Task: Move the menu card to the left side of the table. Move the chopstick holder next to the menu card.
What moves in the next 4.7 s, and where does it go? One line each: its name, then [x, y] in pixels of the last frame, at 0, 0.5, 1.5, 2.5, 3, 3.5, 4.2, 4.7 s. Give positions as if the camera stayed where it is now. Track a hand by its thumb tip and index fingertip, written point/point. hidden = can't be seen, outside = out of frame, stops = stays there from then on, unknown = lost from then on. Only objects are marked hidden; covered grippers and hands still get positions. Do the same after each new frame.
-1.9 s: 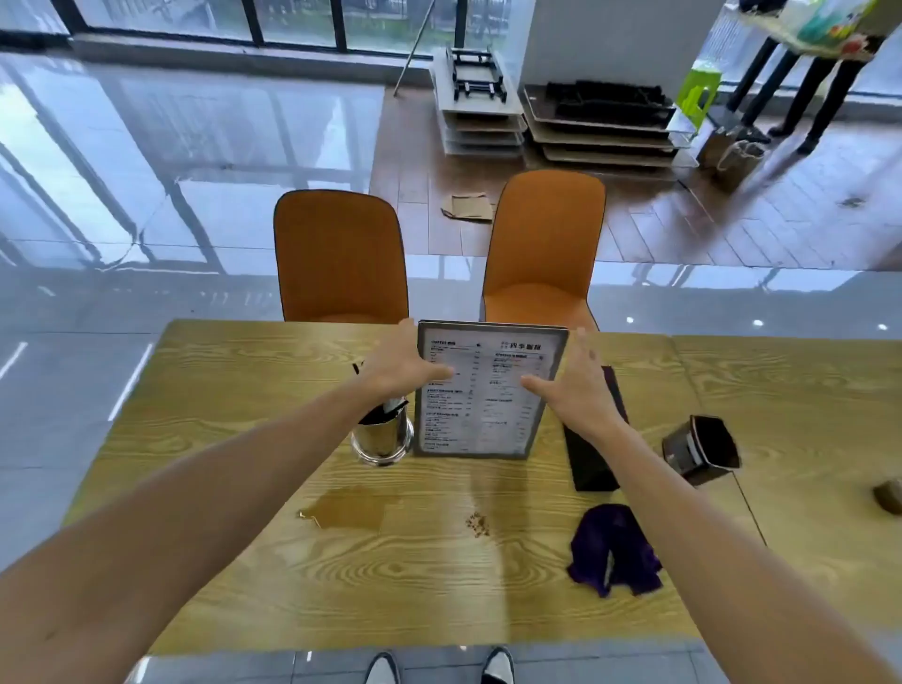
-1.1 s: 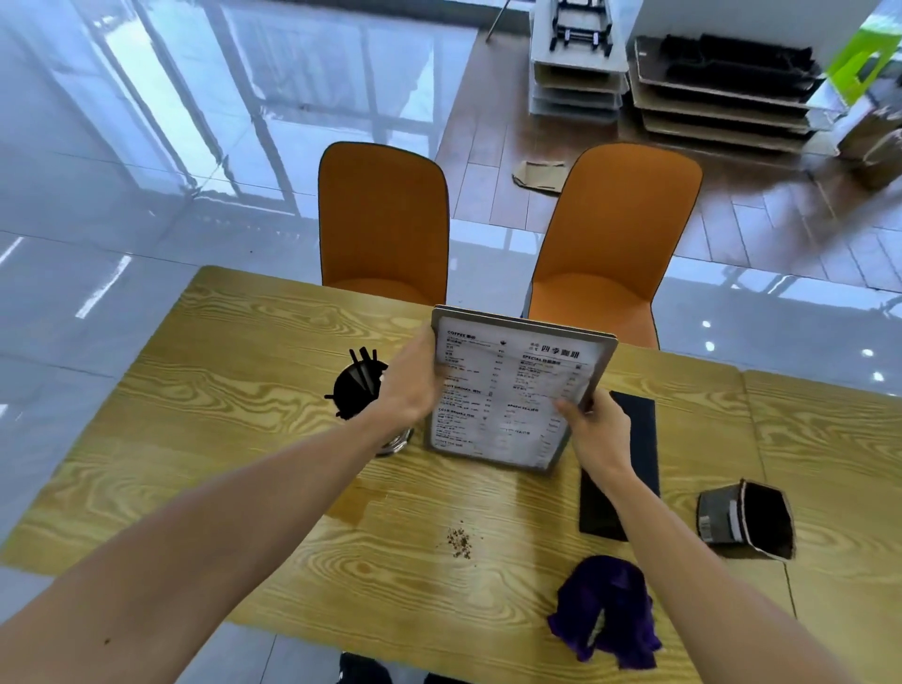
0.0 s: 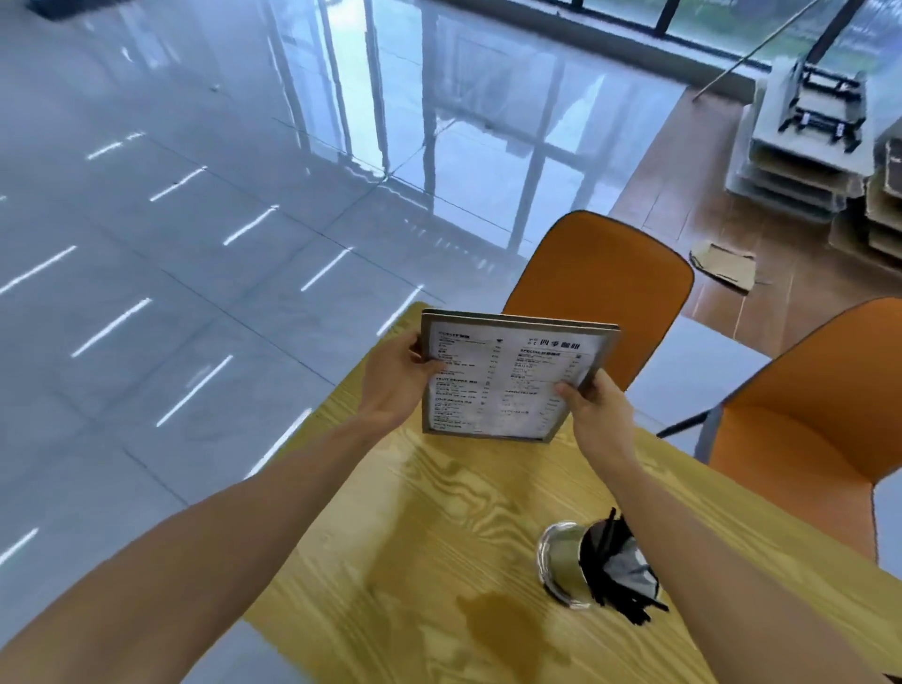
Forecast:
framed menu card: [506, 378] [415, 347] [386, 318] [387, 326] stops
metal chopstick holder: [592, 567] [592, 567] [592, 567] [588, 557] [523, 503] [348, 443] [320, 431] [306, 423]
left hand: [441, 365]/[442, 348] [354, 346]/[352, 332] [374, 356]/[335, 342] [607, 618]/[588, 525] [543, 565]/[511, 485] [336, 479]/[296, 435] [288, 461]/[257, 423] [383, 517]/[358, 478]
right hand: [564, 386]/[569, 383] [467, 339]/[471, 332] [469, 321]/[478, 306] [625, 630]/[638, 536] [534, 565]/[560, 484] [335, 491]/[345, 420] [289, 465]/[303, 402] [408, 505]/[425, 450]

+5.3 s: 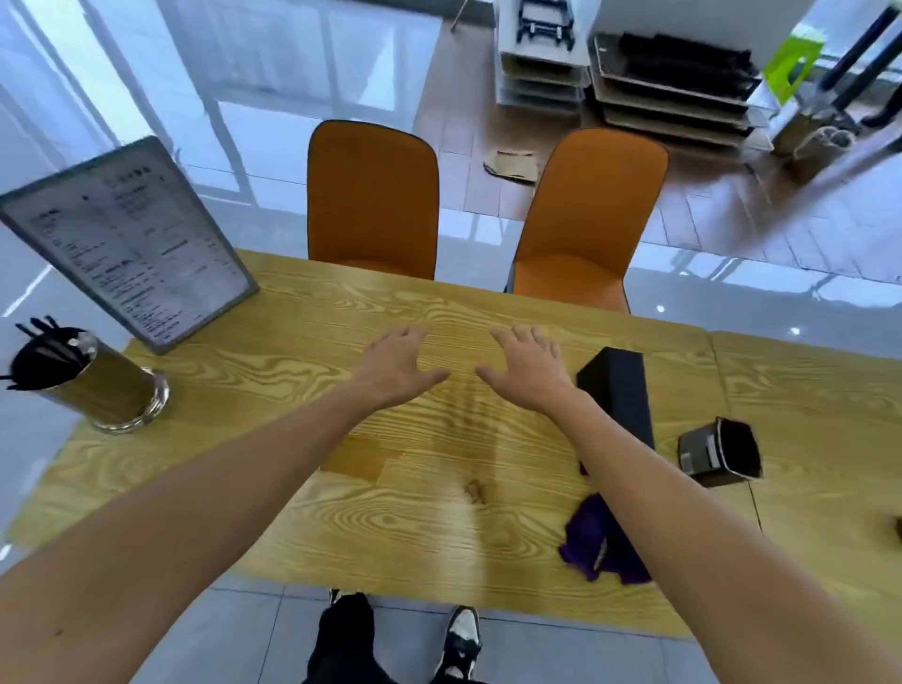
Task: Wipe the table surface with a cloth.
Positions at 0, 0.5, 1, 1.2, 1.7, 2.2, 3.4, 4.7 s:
purple cloth: [599, 542] [599, 542] [614, 536] [605, 536] [607, 540] [485, 441] [353, 508] [370, 391]
left hand: [450, 369]/[423, 325] [615, 466]/[591, 418] [624, 546]/[619, 520] [610, 541]/[606, 517] [592, 505]/[592, 521] [478, 425]/[464, 424] [309, 490]/[305, 478] [343, 402]/[350, 369]
right hand: [476, 363]/[494, 323] [655, 449]/[675, 420] [641, 545]/[651, 498] [631, 547]/[639, 495] [646, 530]/[637, 514] [505, 436]/[530, 435] [376, 498]/[385, 487] [362, 403]/[381, 370]

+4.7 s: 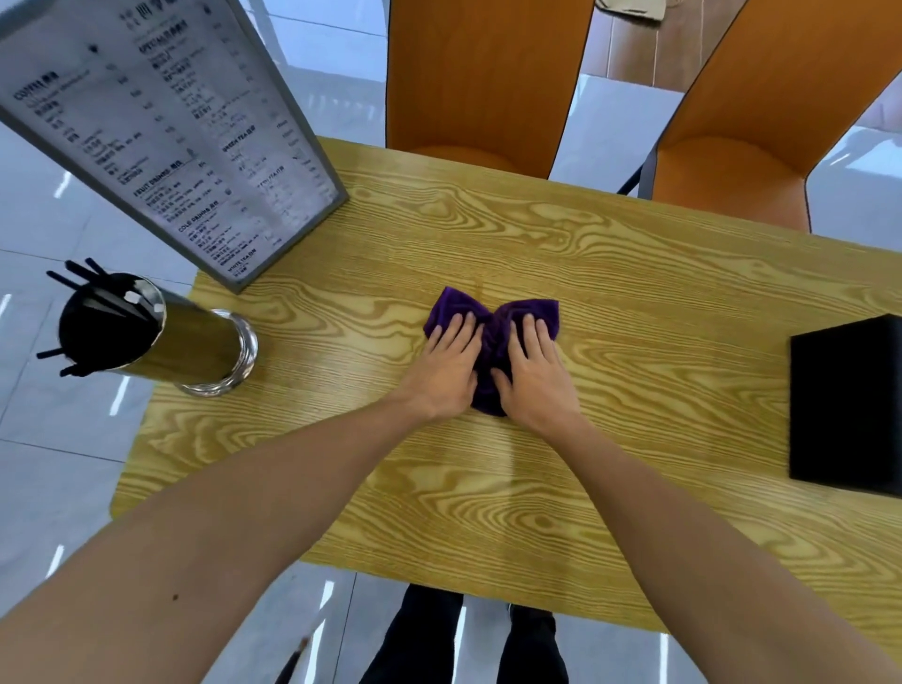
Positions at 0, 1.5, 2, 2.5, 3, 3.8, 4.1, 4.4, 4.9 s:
purple cloth: [492, 343] [444, 308] [543, 320] [647, 447] [638, 545] [536, 630] [626, 525] [659, 483] [563, 559]
left hand: [472, 367]/[478, 321] [442, 336]/[422, 290] [533, 341]/[528, 304] [637, 461]/[623, 453] [633, 574]/[629, 548] [516, 634]/[519, 625] [609, 526]/[600, 508] [632, 496]/[629, 464] [539, 586]/[547, 580]
right hand: [495, 368]/[517, 323] [459, 324]/[464, 280] [562, 330]/[564, 301] [671, 456]/[656, 432] [668, 573]/[646, 533] [551, 614]/[548, 622] [637, 506]/[633, 493] [683, 484]/[681, 470] [588, 562]/[583, 544]

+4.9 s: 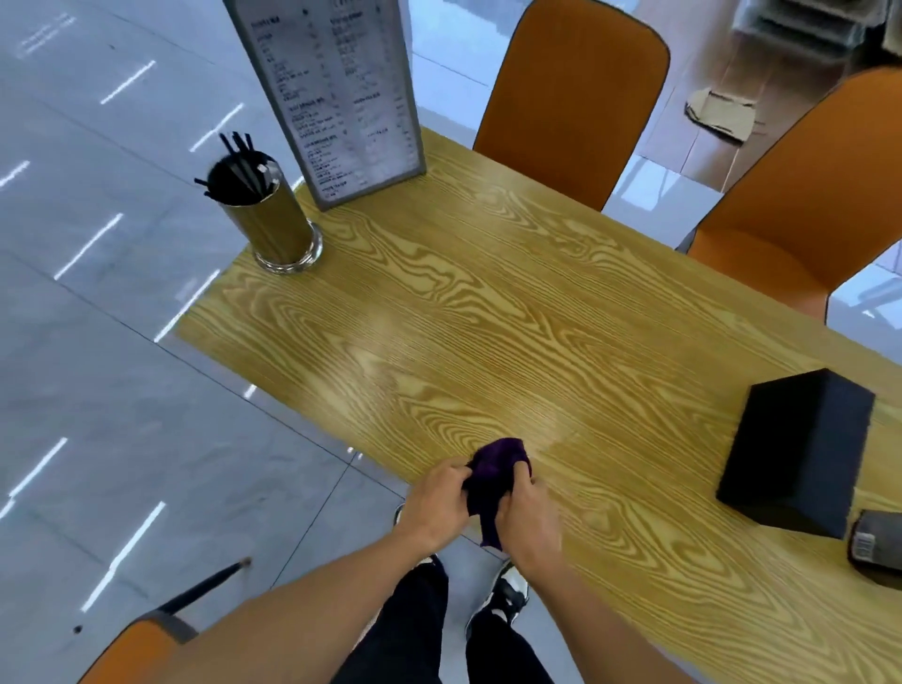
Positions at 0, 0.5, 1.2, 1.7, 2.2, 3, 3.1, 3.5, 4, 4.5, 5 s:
purple cloth: [493, 481] [361, 473] [533, 457] [678, 631] [733, 643] [733, 632] [733, 630] [733, 625] [707, 588] [620, 470] [516, 413]
left hand: [466, 490]/[475, 492] [334, 479]/[341, 486] [506, 463]/[518, 453] [664, 632]/[672, 625] [685, 562]/[676, 528] [475, 368]/[466, 345] [468, 366]/[460, 345] [582, 457]/[574, 441] [639, 544]/[645, 504] [592, 455]/[631, 428] [494, 440]/[497, 401]
right hand: [513, 491]/[515, 480] [385, 473]/[378, 465] [563, 466]/[555, 438] [703, 615]/[679, 590] [773, 610]/[777, 604] [525, 363]/[533, 333] [523, 358]/[533, 330] [721, 576]/[770, 588] [688, 589]/[722, 574] [606, 485]/[616, 445] [503, 463]/[506, 414]

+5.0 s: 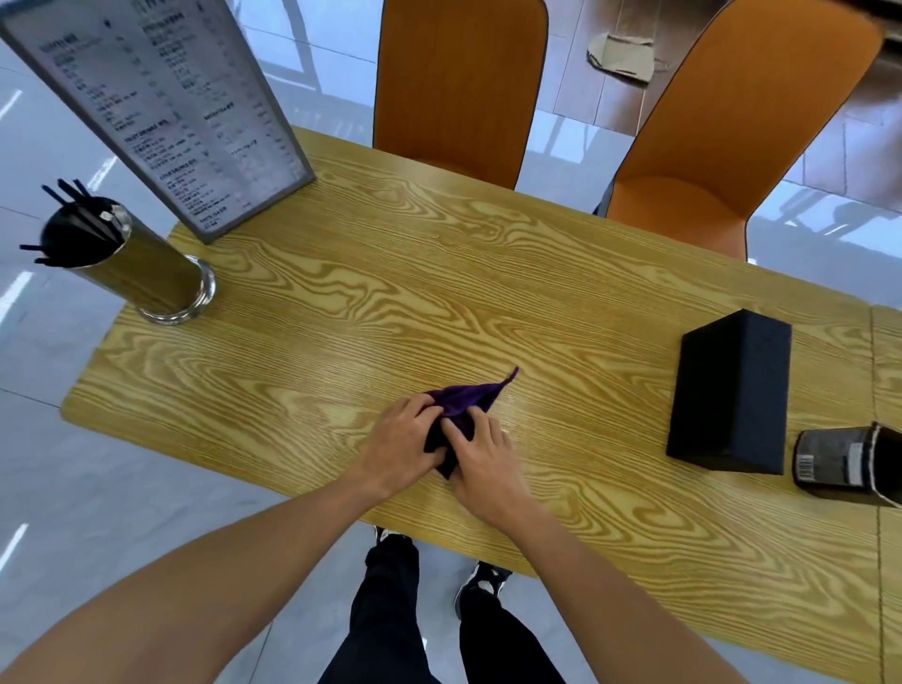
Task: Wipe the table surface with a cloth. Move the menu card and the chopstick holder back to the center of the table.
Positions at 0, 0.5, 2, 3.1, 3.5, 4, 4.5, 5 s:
purple cloth: [458, 419] [518, 442] [428, 346] [596, 546] [718, 662] [745, 610] hidden hidden
left hand: [440, 453]/[437, 411] [505, 460]/[502, 420] [420, 365]/[407, 331] [583, 560]/[563, 523] [693, 660]/[677, 637] [643, 558]/[628, 521] [394, 356]/[374, 330] [162, 118]/[101, 120]
right hand: [455, 473]/[449, 422] [510, 478]/[505, 441] [443, 370]/[425, 330] [590, 592]/[569, 540] [709, 657]/[674, 625] [697, 565]/[700, 532] [440, 361]/[447, 314] [228, 144]/[266, 102]

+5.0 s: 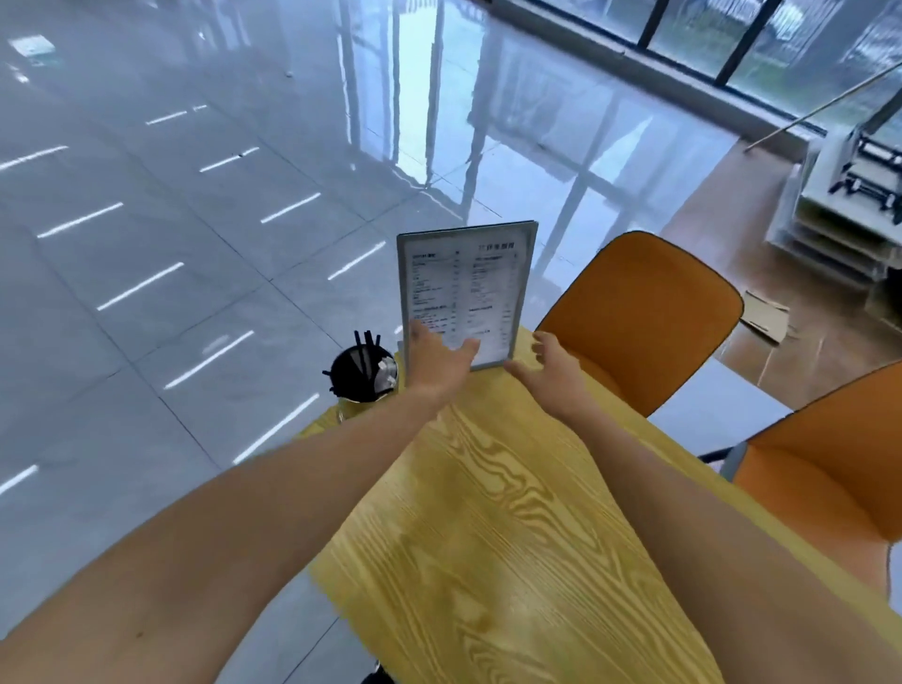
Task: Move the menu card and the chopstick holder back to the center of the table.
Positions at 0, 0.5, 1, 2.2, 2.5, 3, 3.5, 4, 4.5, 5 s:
framed menu card: [464, 298] [466, 294] [523, 347] [769, 617] [751, 604] [722, 586] [722, 582] [762, 600] stops
left hand: [476, 336]/[426, 312] [445, 300]/[410, 299] [492, 326]/[473, 323] [779, 594]/[749, 567] [761, 585]/[737, 561] [736, 576]/[710, 549] [735, 580]/[710, 550] [567, 513]/[542, 496] [388, 443]/[339, 425] [378, 407]/[343, 370]
right hand: [503, 361]/[536, 334] [494, 290]/[510, 281] [573, 339]/[577, 342] outside/[889, 683] [880, 678]/[879, 675] [859, 668]/[859, 662] [847, 679]/outside [621, 569]/[623, 582] [412, 426]/[446, 372] [380, 408]/[393, 357]

